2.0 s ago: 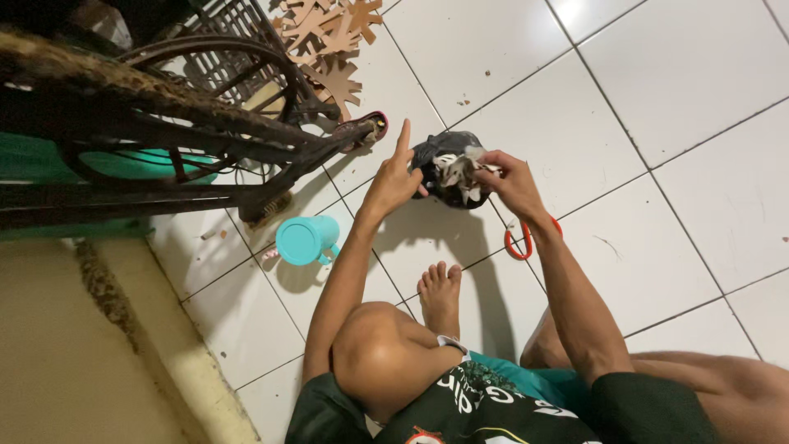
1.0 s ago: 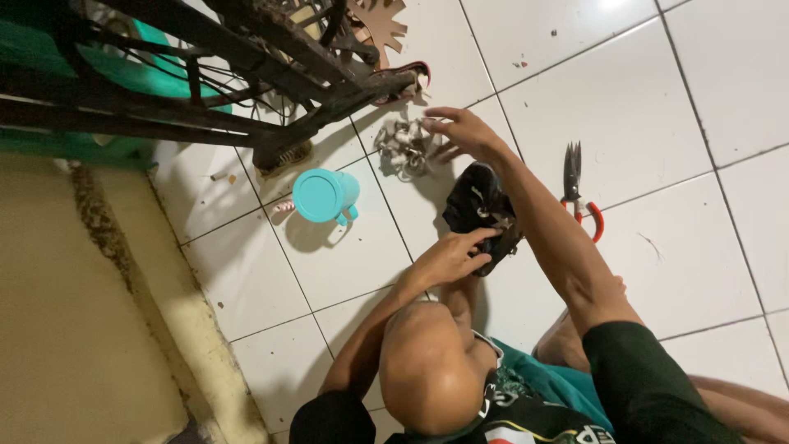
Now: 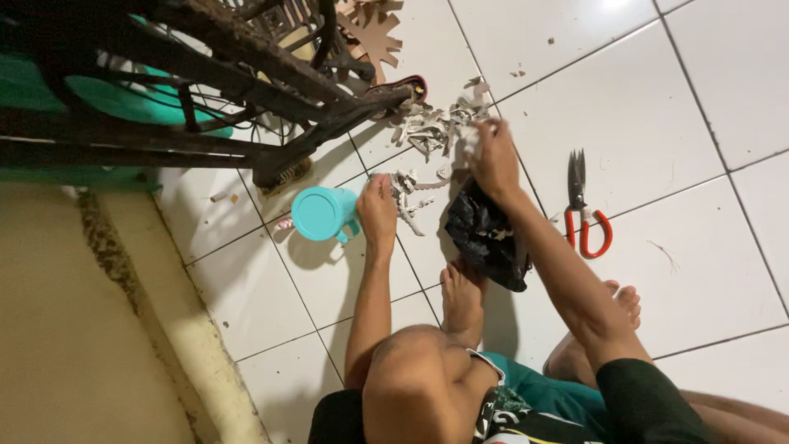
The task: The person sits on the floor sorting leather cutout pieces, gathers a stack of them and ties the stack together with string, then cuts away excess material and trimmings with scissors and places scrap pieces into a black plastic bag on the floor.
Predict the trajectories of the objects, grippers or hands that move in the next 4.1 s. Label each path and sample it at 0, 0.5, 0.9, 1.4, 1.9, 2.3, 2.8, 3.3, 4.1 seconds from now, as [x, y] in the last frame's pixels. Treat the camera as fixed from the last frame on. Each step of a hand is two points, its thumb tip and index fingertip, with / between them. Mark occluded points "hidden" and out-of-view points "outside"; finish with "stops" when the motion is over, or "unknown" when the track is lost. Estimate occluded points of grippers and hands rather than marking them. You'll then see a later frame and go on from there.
black plastic bag: [486, 234] [486, 234] [486, 234] [499, 234] [482, 216] [477, 207] [483, 214] [489, 209] [514, 231]
left hand: [389, 178]/[386, 174] [410, 153]/[411, 144] [391, 159]/[388, 158] [517, 248]/[498, 217] [437, 228]/[434, 190] [432, 224]/[447, 198] [447, 233]/[449, 200] [453, 221]/[457, 194] [446, 145]/[439, 136]
right hand: [460, 144]/[470, 123] [442, 146]/[442, 131] [492, 121]/[489, 121] [526, 150]/[536, 148] [511, 205]/[513, 181] [505, 208]/[503, 201] [496, 220]/[506, 214] [504, 207]/[505, 190] [529, 116]/[540, 89]

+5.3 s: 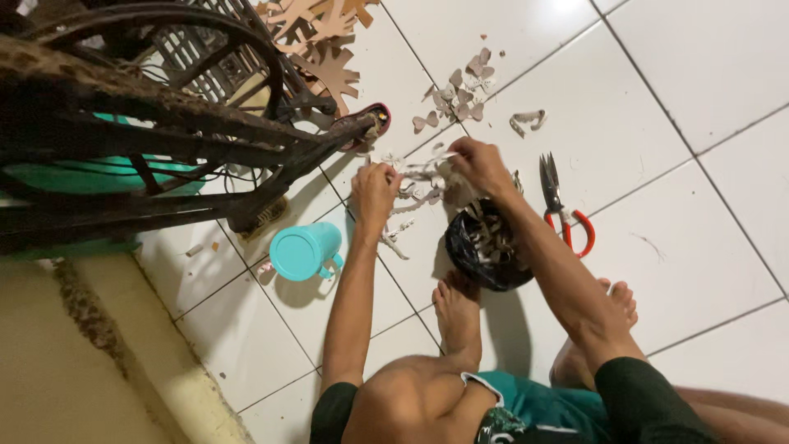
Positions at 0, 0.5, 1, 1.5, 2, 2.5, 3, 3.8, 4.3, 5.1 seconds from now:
left hand: [400, 175]/[392, 176] [431, 138]/[436, 118] [432, 157]/[431, 132] [439, 187]/[432, 187] [455, 151]/[457, 154] [481, 196]/[471, 190] [526, 183]/[519, 160] [418, 154]/[420, 146] [398, 180]/[391, 170] [405, 161]/[399, 143]
right hand: [453, 157]/[449, 151] [552, 130]/[563, 109] [512, 184]/[511, 168] [515, 165]/[527, 158] [485, 164]/[480, 166] [507, 175]/[513, 190] [524, 162]/[522, 163] [441, 168]/[442, 175] [440, 180]/[428, 174] [499, 148]/[527, 105]

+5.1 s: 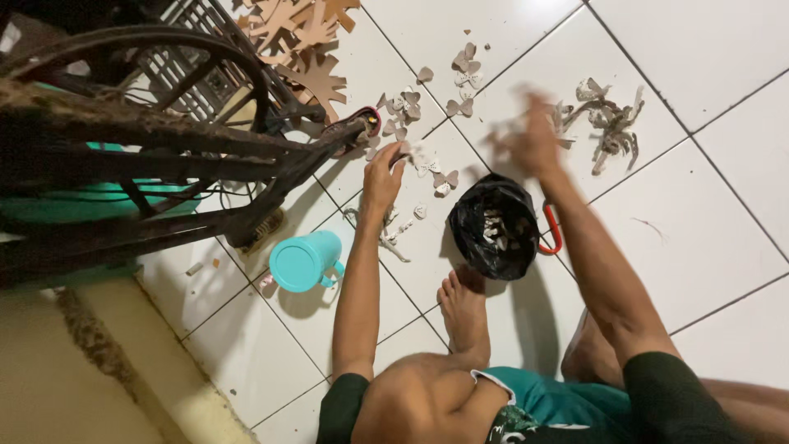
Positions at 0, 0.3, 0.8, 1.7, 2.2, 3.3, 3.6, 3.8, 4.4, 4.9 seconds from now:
left hand: [399, 162]/[392, 146] [381, 216]/[370, 193] [383, 173]/[383, 165] [401, 199]/[388, 197] [375, 174]/[386, 168] [413, 161]/[404, 154] [396, 163]/[393, 163] [412, 164]/[410, 160] [367, 191]/[361, 182] [371, 191]/[366, 194]
right hand: [491, 142]/[516, 98] [427, 144]/[429, 119] [436, 190]/[431, 178] [559, 116]/[611, 75] [437, 220]/[432, 210] [478, 153]/[473, 161] [555, 130]/[586, 111] [484, 159]/[491, 141] [569, 121]/[600, 104] [446, 198]/[451, 181]

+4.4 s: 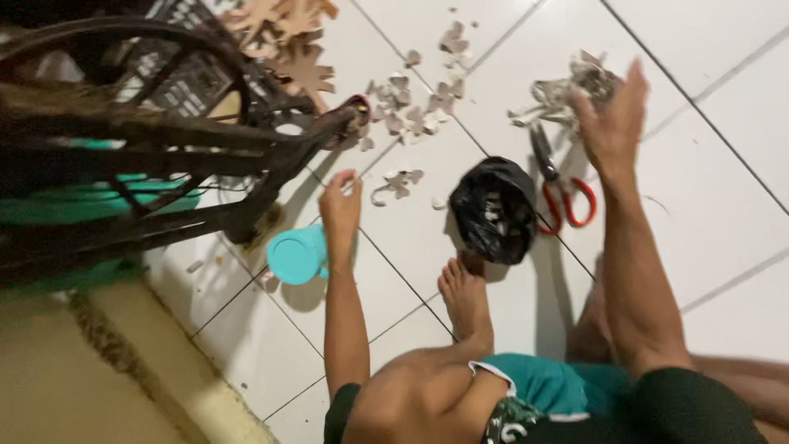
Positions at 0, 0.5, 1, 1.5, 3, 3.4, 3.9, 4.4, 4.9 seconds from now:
black plastic bag: [493, 210] [493, 210] [493, 210] [493, 210] [493, 210] [493, 210] [488, 190] [477, 194] [445, 228]
left hand: [362, 181]/[355, 172] [366, 180]/[361, 184] [436, 176]/[433, 172] [464, 173]/[461, 140] [425, 167]/[405, 142] [437, 161]/[435, 137] [454, 182]/[452, 165] [438, 189]/[456, 167] [402, 239]/[407, 235]
right hand: [564, 96]/[595, 76] [440, 183]/[444, 165] [445, 161]/[435, 163] [474, 167]/[463, 172] [564, 125]/[570, 112] [503, 177]/[500, 177] [500, 195]/[508, 169] [485, 199]/[482, 180] [511, 180]/[508, 189]

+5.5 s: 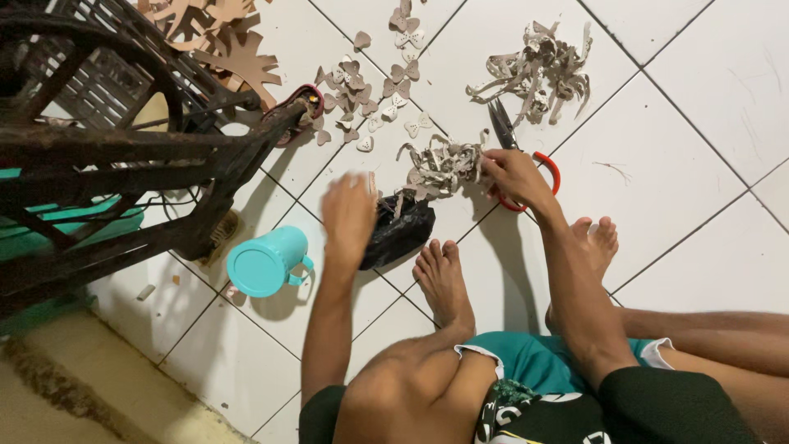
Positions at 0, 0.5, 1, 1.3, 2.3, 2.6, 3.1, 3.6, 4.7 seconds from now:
tangled bunch of leather cutouts: [444, 166] [450, 177] [474, 161] [467, 158] hidden hidden hidden hidden hidden
scalloped tan leather strip: [372, 185] [369, 212] stops
left hand: [371, 196]/[366, 185] [426, 197]/[420, 177] [414, 126]/[409, 110] [454, 152]/[453, 141] [389, 139]/[387, 130] [397, 170]/[390, 155] [400, 153]/[399, 145] [419, 137]/[399, 119] [424, 148]/[417, 132]
right hand: [479, 161]/[479, 169] [477, 166]/[475, 164] [494, 147]/[471, 141] [493, 134]/[478, 134] [573, 90]/[579, 86] [499, 98]/[517, 70] [459, 146]/[455, 149] [474, 140]/[487, 108] [522, 64]/[534, 60]

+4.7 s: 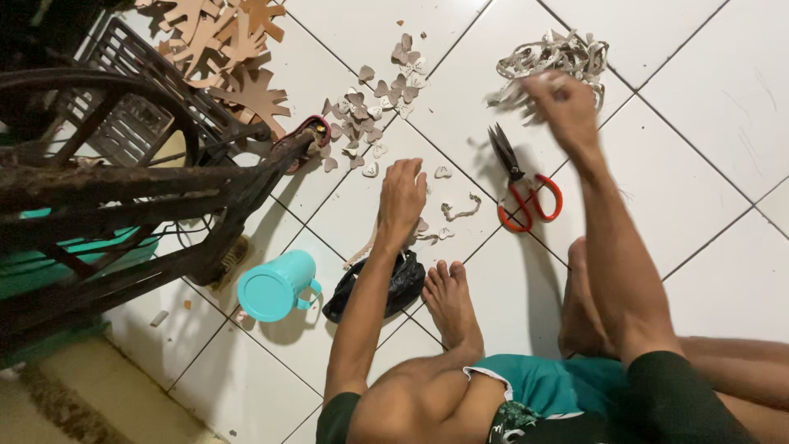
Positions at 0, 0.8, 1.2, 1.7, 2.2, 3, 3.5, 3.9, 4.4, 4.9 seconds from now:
black plastic bag: [380, 285] [380, 285] [380, 285] [380, 285] [380, 285] [380, 285] [385, 262] [403, 211] [389, 224] [349, 256]
scalloped tan leather strip: [360, 253] [360, 253] [360, 253] [376, 225] [385, 225] [392, 225] [420, 175] [447, 158] stops
small clump of leather scraps: hidden hidden hidden hidden hidden hidden hidden [397, 202] [417, 195] [440, 172]
left hand: [427, 174]/[420, 159] [414, 204]/[410, 203] [424, 172]/[428, 169] [381, 205]/[370, 208] [389, 200]/[383, 202] [380, 194]/[368, 179] [375, 232]/[365, 232] [375, 198]/[366, 204] [341, 214]/[345, 223] [398, 198]/[385, 182]
right hand: [519, 94]/[530, 90] [431, 190]/[436, 183] [438, 157]/[434, 170] [521, 109]/[559, 84] [408, 219]/[405, 201] [413, 122]/[433, 86] [426, 179]/[429, 172] [413, 195]/[411, 175] [432, 206]/[421, 189] [457, 183]/[460, 157]

